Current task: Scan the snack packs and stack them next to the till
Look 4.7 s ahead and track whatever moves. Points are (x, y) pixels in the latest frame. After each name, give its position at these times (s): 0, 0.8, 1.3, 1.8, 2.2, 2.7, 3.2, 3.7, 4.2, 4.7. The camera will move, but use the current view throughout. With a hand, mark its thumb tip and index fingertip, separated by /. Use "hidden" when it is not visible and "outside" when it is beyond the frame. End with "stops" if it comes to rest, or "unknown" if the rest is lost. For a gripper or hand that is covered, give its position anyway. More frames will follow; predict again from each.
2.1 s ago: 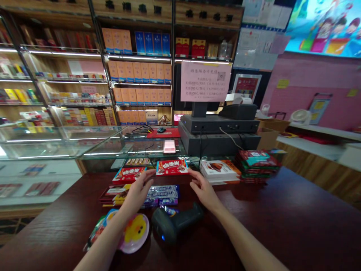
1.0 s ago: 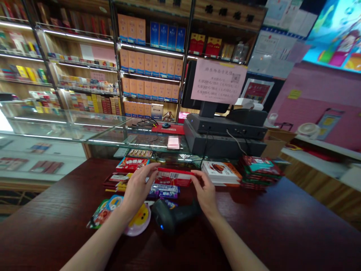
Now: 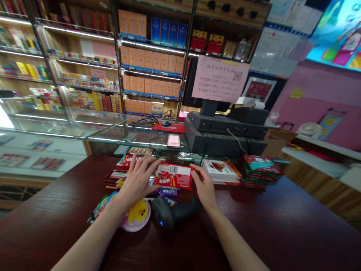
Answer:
red snack pack: (173, 176) (153, 164) (150, 164) (155, 166) (156, 168) (157, 167) (157, 166) (160, 167) (166, 173) (167, 170)
black barcode scanner: (173, 212) (173, 212) (171, 206) (175, 186) (174, 182) (172, 185) (167, 203) stops
left hand: (159, 182)/(161, 161) (140, 171)/(141, 153) (138, 170)/(138, 153) (142, 174)/(144, 155) (145, 175)/(148, 156) (145, 175)/(147, 156) (144, 174)/(145, 155) (146, 173)/(148, 154) (151, 177)/(156, 158) (151, 174)/(154, 155)
right hand: (193, 171)/(191, 166) (185, 222)/(175, 189) (182, 214)/(172, 192) (182, 196)/(178, 175) (180, 193)/(179, 170) (179, 197)/(177, 173) (176, 214)/(167, 189) (178, 196)/(176, 176) (183, 183)/(183, 167) (182, 182)/(183, 167)

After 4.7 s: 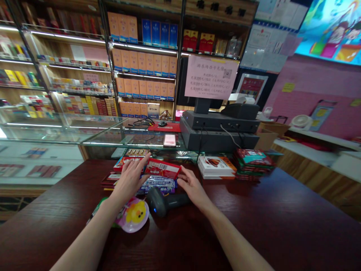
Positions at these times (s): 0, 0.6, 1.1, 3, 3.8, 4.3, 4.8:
red snack pack: (163, 169) (168, 162) (176, 158) (214, 159) stops
left hand: (148, 174)/(149, 154) (152, 169)/(154, 160) (159, 165)/(160, 157) (204, 178)/(205, 165) unknown
right hand: (178, 179)/(179, 165) (183, 173)/(184, 162) (191, 168)/(191, 162) (230, 178)/(232, 164) (229, 179)/(233, 164) (234, 180)/(232, 165) (222, 183)/(211, 169)

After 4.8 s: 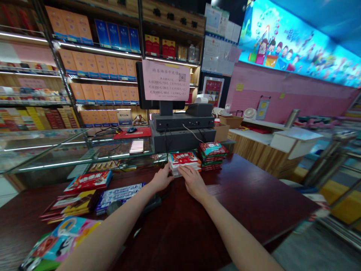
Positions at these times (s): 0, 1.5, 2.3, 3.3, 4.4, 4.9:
left hand: (173, 178)/(173, 163) (171, 180)/(171, 164) (176, 179)/(177, 162) (143, 178)/(148, 169) (77, 185)/(80, 180) (66, 186)/(72, 182)
right hand: (188, 179)/(177, 168) (188, 181)/(177, 170) (192, 174)/(187, 161) (176, 176)/(165, 166) (117, 184)/(107, 178) (108, 188)/(100, 176)

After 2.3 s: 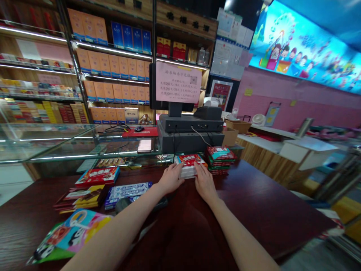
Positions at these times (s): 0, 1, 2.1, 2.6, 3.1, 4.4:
red snack pack: (99, 175) (99, 175) (100, 176) (98, 176) (101, 176) (143, 167)
left hand: (182, 181)/(184, 164) (150, 177)/(156, 169) (87, 178)/(90, 174) (78, 179)/(82, 175) (80, 178)/(85, 173) (121, 179)/(125, 169)
right hand: (199, 177)/(195, 163) (183, 178)/(173, 167) (125, 181)/(116, 174) (116, 184)/(109, 171) (117, 184)/(108, 171) (162, 179)/(159, 166)

